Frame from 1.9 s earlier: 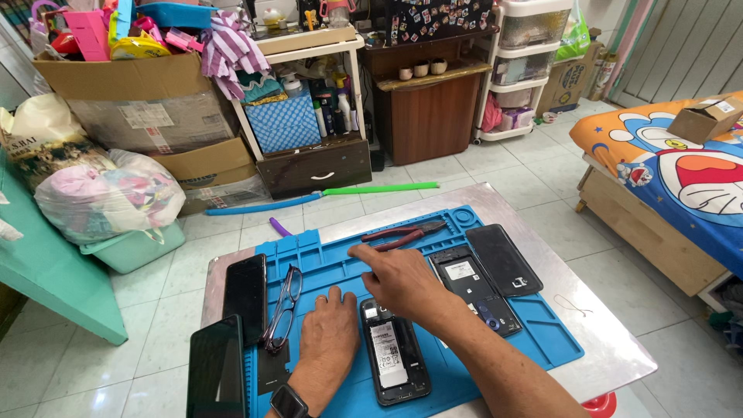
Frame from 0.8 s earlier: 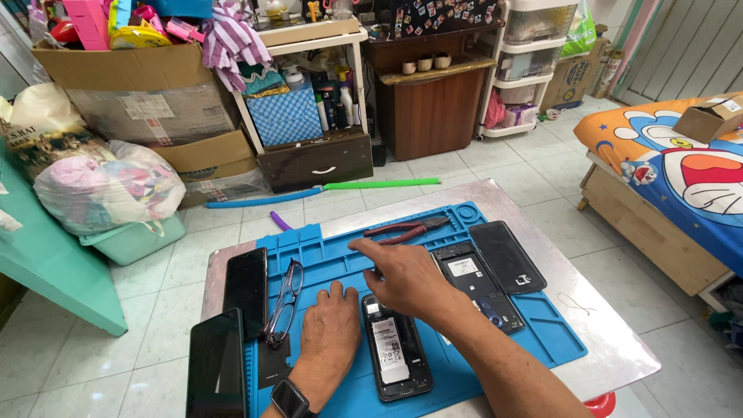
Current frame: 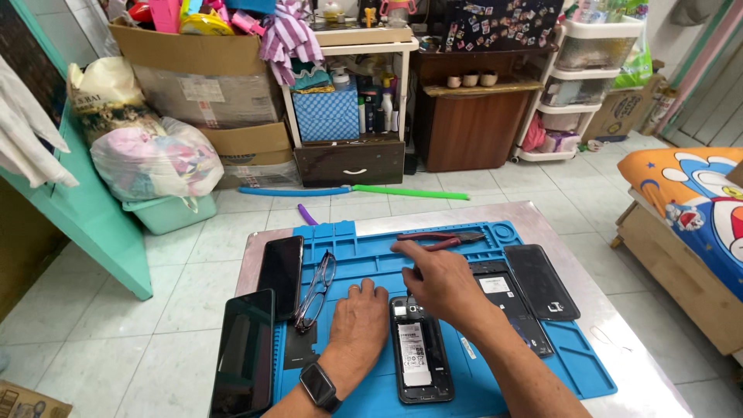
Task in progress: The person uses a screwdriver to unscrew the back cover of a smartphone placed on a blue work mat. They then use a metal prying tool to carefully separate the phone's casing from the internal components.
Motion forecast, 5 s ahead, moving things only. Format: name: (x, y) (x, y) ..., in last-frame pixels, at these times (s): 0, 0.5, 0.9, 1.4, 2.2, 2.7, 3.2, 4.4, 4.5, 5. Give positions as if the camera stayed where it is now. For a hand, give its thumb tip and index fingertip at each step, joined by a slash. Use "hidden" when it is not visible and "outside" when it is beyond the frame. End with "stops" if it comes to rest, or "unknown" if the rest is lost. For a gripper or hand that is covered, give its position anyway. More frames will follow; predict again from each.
right hand: (409, 270)/(395, 248) (402, 270)/(396, 252) (409, 274)/(392, 252) (410, 277)/(387, 241) (401, 266)/(384, 245) (405, 270)/(388, 235) (405, 268)/(397, 262) (407, 269)/(389, 250) (410, 272)/(389, 247) (405, 272)/(393, 243)

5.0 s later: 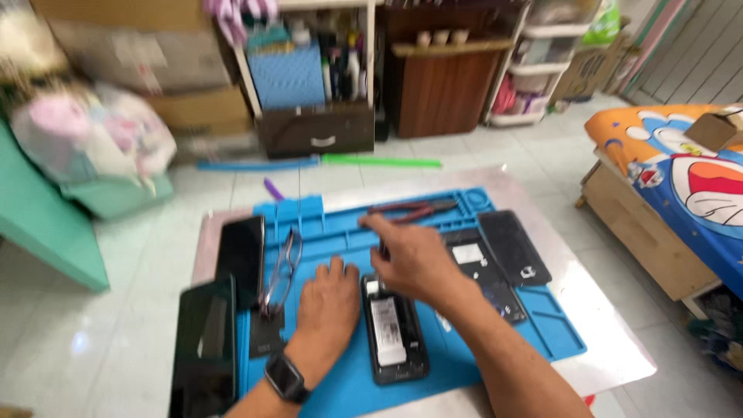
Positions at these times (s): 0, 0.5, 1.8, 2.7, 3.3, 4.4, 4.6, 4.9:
slim brass-colored screwdriver: (383, 250) (382, 251) (400, 251) (397, 261) (400, 257) (431, 254) (434, 254) (424, 255)
left hand: (347, 283)/(350, 278) (345, 284)/(348, 275) (345, 280)/(349, 278) (348, 278)/(350, 277) (345, 277)/(349, 276) (361, 274)/(362, 273) (365, 284)/(366, 272) (353, 281)/(354, 284)
right hand: (376, 252)/(361, 222) (378, 246)/(359, 223) (390, 247)/(379, 239) (394, 268)/(377, 256) (398, 264)/(392, 258) unknown

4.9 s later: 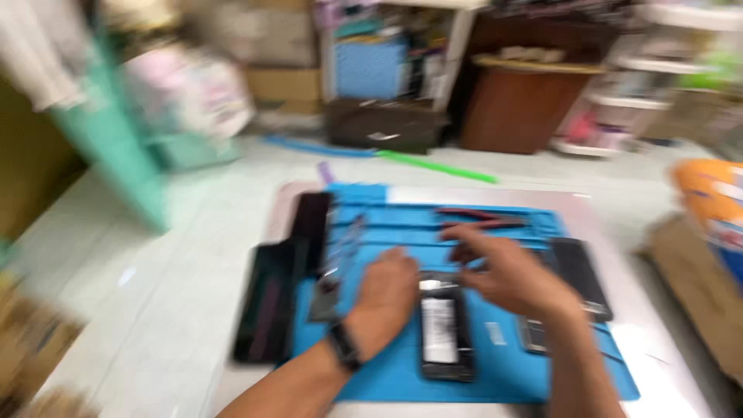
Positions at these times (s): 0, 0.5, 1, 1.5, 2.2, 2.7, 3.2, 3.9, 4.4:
slim brass-colored screwdriver: (480, 262) (468, 256) (468, 261) (468, 259) (460, 264) (467, 260) stops
right hand: (465, 274)/(439, 235) (450, 257)/(449, 234) (460, 269)/(436, 237) (459, 262)/(445, 240) (445, 272)/(445, 245) (463, 265)/(440, 240) (460, 266)/(444, 244) (462, 261)/(440, 236) (446, 256)/(441, 233)

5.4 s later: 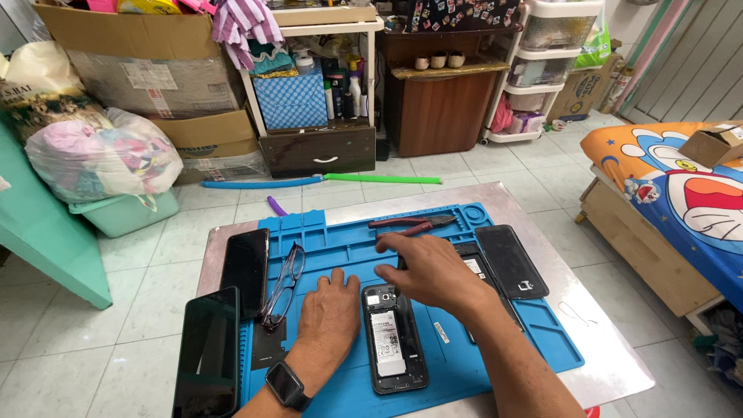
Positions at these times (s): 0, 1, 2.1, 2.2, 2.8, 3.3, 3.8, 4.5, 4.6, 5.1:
slim brass-colored screwdriver: (402, 264) (394, 271) (404, 263) (398, 265) (401, 263) (402, 275) (420, 281) (409, 268) stops
left hand: (352, 297)/(351, 285) (348, 297)/(349, 299) (350, 293)/(360, 271) (346, 296)/(357, 269) (425, 405)/(412, 299) (419, 397)/(400, 320) (366, 272)/(356, 260) (364, 282)/(379, 273) (364, 283)/(378, 271) (357, 279)/(373, 270)
right hand: (378, 269)/(377, 251) (391, 289)/(370, 255) (388, 270)/(376, 241) (392, 272)/(366, 245) (398, 266)/(374, 246) (400, 286)/(372, 254) (412, 280)/(402, 236) (388, 275)/(400, 228) (390, 272)/(410, 226) (402, 272)/(399, 237)

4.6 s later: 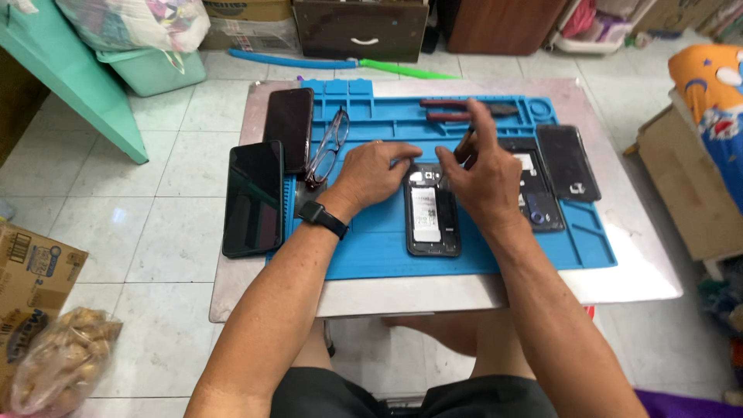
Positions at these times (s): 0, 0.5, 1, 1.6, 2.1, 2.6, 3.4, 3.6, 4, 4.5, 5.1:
slim brass-colored screwdriver: (461, 149) (460, 150) (448, 146) (470, 136) (465, 147) (474, 143) (457, 146) (450, 149) (443, 154) stops
left hand: (407, 160)/(422, 150) (400, 155)/(417, 150) (400, 153)/(417, 149) (413, 139)/(419, 135) (411, 162)/(418, 154) (410, 161)/(418, 153) (402, 158)/(412, 152) stops
right hand: (437, 151)/(473, 100) (451, 152)/(459, 110) (438, 148)/(439, 115) (453, 138)/(469, 102) (454, 150)/(453, 96) (453, 137)/(463, 120) (445, 148)/(453, 107) (438, 148)/(444, 115) (440, 153)/(435, 115) stops

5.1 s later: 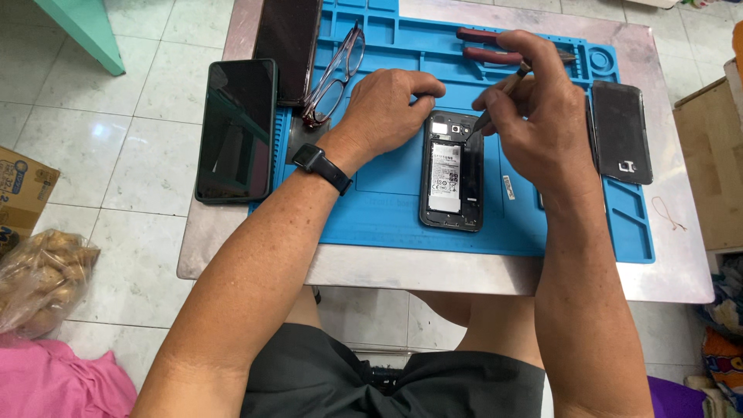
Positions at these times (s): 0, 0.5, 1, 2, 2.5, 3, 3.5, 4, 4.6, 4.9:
slim brass-colored screwdriver: (500, 98) (500, 100) (504, 96) (523, 97) (524, 106) (517, 140) (518, 145) (508, 117) (524, 113) (517, 126)
left hand: (428, 95)/(444, 91) (429, 94)/(443, 90) (431, 96)/(445, 91) (442, 95)/(451, 89) (434, 99)/(451, 90) (443, 102)/(448, 95) (439, 103)/(446, 97) (442, 94)/(436, 94) (433, 93)/(445, 90) (432, 93)/(446, 90)
right hand: (491, 96)/(499, 42) (490, 85)/(501, 48) (495, 90)/(513, 34) (548, 66)/(551, 47) (544, 69)/(536, 52) (526, 86)/(502, 76) (524, 87)/(502, 81) (537, 76)/(515, 78) (529, 61)/(523, 51) (533, 73)/(514, 59)

